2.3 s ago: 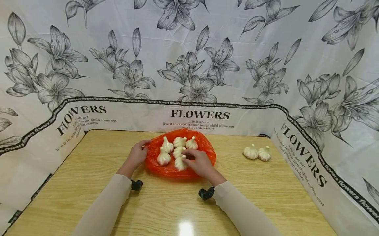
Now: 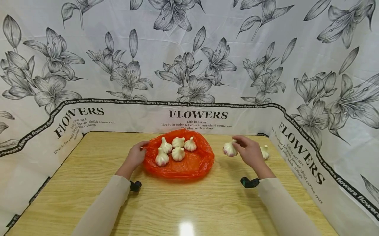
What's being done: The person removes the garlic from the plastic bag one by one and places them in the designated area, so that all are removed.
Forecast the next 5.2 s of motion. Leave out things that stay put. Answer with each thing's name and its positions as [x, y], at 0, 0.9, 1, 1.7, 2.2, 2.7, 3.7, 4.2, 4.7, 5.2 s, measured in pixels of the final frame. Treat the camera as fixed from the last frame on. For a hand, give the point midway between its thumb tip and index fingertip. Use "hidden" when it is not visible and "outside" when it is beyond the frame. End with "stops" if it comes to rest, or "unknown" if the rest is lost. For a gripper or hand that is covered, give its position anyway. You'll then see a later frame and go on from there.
white garlic bulb: [230, 149] [244, 155] [245, 155] [250, 159] [250, 160] [251, 161] stops
right hand: [238, 140] [252, 146] [253, 146] [258, 151] [259, 152] [260, 153] [255, 147] [243, 145] [231, 144] [220, 144]

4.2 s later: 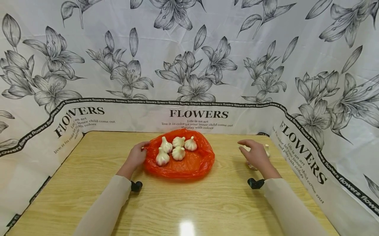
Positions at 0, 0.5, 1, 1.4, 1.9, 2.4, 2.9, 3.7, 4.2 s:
right hand: [244, 145] [232, 143] [221, 144] [213, 145] [203, 146] [196, 147] [190, 149] stops

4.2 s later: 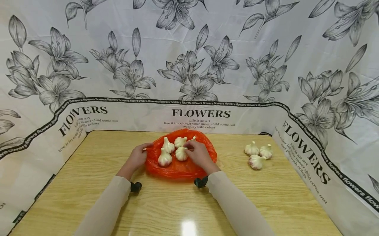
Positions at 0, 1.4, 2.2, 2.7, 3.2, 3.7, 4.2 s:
white garlic bulb: [181, 154] [201, 148] [219, 146] [230, 145] [242, 142] [255, 143] [264, 146]
right hand: [190, 148] [210, 141] [229, 139] [240, 138] [252, 136] [265, 136] [274, 138]

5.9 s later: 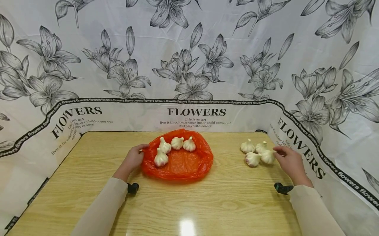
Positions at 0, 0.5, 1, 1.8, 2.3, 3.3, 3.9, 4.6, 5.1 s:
right hand: [278, 150] [277, 153] [278, 153] [274, 147] [261, 142] [232, 142] [218, 143] [204, 146] [193, 149]

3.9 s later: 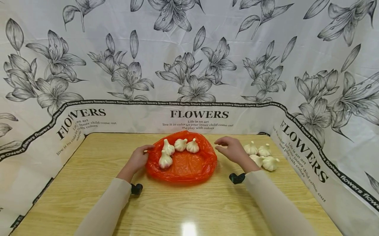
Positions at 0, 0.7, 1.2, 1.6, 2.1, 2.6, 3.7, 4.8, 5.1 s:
white garlic bulb: [165, 161] [165, 161] [165, 161] [165, 161] [165, 161] [165, 161] [164, 162] [169, 160] [174, 158]
right hand: [221, 145] [207, 148] [196, 151] [189, 152] [180, 153] [174, 151] [167, 154] [175, 152] [180, 151]

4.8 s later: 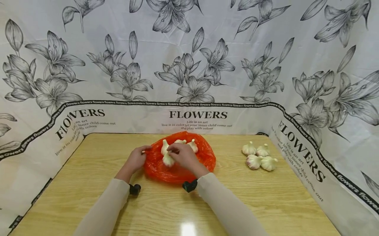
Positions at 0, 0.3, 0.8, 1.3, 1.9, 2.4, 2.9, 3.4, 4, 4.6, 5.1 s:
white garlic bulb: [168, 160] [173, 158] [180, 156] [189, 155] [200, 157] [209, 157] [222, 158] [232, 160] [245, 163] [253, 165] [260, 167]
right hand: [174, 152] [179, 151] [187, 148] [196, 148] [208, 149] [219, 150] [231, 151] [242, 153] [253, 155] [262, 157] [268, 158]

